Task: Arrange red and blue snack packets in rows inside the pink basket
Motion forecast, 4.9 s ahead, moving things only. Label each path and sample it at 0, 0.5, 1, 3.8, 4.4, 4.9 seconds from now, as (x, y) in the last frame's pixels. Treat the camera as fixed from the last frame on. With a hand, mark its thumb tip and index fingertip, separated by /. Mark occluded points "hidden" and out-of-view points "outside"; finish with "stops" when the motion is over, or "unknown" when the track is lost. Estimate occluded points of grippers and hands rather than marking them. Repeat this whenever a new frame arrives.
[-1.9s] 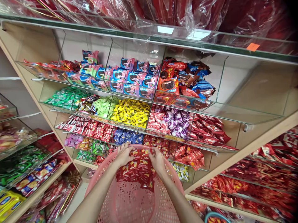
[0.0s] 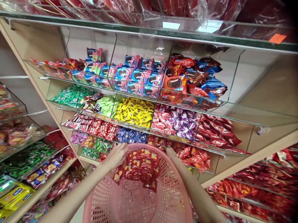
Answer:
pink plastic basket: (138, 193) hidden hidden (137, 192) stops
red snack packet: hidden (161, 144) (126, 178) (129, 176) hidden hidden
right hand: (163, 152)/(163, 150) (162, 144)/(162, 144) (130, 186)/(127, 183) (137, 176)/(137, 179) (167, 154)/(167, 152) (166, 152)/(167, 151)

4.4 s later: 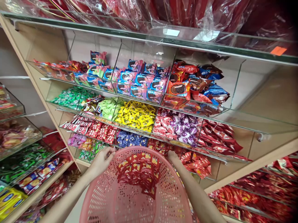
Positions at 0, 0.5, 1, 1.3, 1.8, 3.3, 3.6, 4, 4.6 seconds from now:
red snack packet: hidden hidden hidden hidden hidden (141, 156) (141, 156) (139, 158) (143, 162)
red snack packet: hidden hidden hidden hidden hidden (144, 155) (144, 155) (142, 158) (146, 161)
left hand: (116, 154)/(116, 154) (125, 154)/(125, 149) (125, 158)/(124, 149) (125, 158)/(125, 149) (125, 157)/(125, 149) (139, 156)/(138, 162) (140, 159)/(139, 165) (140, 163)/(138, 167) (142, 166)/(141, 170)
right hand: (168, 158)/(168, 157) (167, 157)/(168, 155) (166, 157)/(168, 152) (166, 158)/(169, 151) (165, 153)/(169, 154) (148, 154)/(147, 157) (149, 154)/(148, 157) (148, 155)/(147, 158) (151, 154)/(150, 157)

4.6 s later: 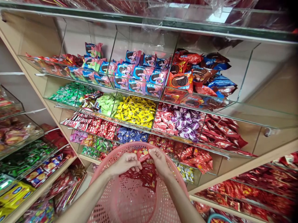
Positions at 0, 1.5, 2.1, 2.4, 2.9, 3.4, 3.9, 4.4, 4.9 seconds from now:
red snack packet: (142, 159) (131, 146) (130, 152) (130, 152) (130, 154) (129, 159) (129, 161) stops
red snack packet: (146, 157) (145, 147) (145, 152) (142, 152) (141, 152) stops
left hand: (142, 162)/(141, 166) (130, 145)/(125, 147) (131, 151)/(127, 150) (132, 153)/(131, 151) (129, 158)/(126, 151) (122, 164)/(125, 160) stops
right hand: (151, 150)/(150, 153) (153, 148)/(151, 149) (151, 149)/(149, 150) (149, 151)/(147, 152) (147, 152)/(146, 153) (144, 154)/(143, 156) (133, 165)/(132, 167) (132, 162)/(130, 160) (134, 160)/(132, 158)

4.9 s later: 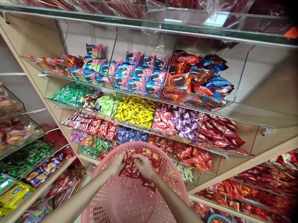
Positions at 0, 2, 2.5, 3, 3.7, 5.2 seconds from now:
left hand: (122, 163)/(125, 160) (125, 147)/(123, 146) stops

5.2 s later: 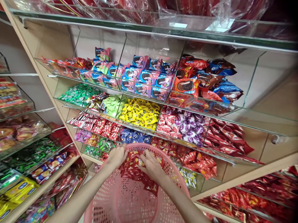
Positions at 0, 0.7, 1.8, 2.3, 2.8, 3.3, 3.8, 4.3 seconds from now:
pink plastic basket: (138, 193) (138, 190) (93, 182) (80, 176) (82, 176) (83, 174) (85, 173) (87, 173)
left hand: (128, 150)/(127, 146) (127, 149)/(125, 147) (90, 146)/(91, 146) (79, 142)/(82, 140) (84, 140)/(84, 141) (92, 136)/(89, 139) stops
right hand: (141, 167)/(140, 161) (158, 149)/(160, 149) (124, 152)/(124, 150) (113, 145)/(113, 143) (114, 145)/(114, 143) (121, 139)/(121, 137) (127, 136)/(126, 135) (124, 135)/(126, 136)

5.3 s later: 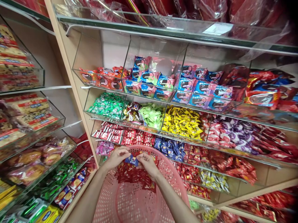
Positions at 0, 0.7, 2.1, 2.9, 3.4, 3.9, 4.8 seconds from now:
pink plastic basket: (139, 193) (139, 193) (139, 200) (139, 200) (137, 200) (137, 196) (137, 197)
blue snack packet: (132, 160) (131, 162) (116, 200) (117, 193) stops
blue snack packet: hidden hidden hidden hidden hidden (168, 152) (132, 163)
right hand: (138, 156)/(138, 159) (137, 159)/(137, 160) (120, 197)/(120, 198) (123, 193)/(128, 203) (167, 152)/(168, 151) (168, 151)/(168, 153) (135, 163)/(138, 167)

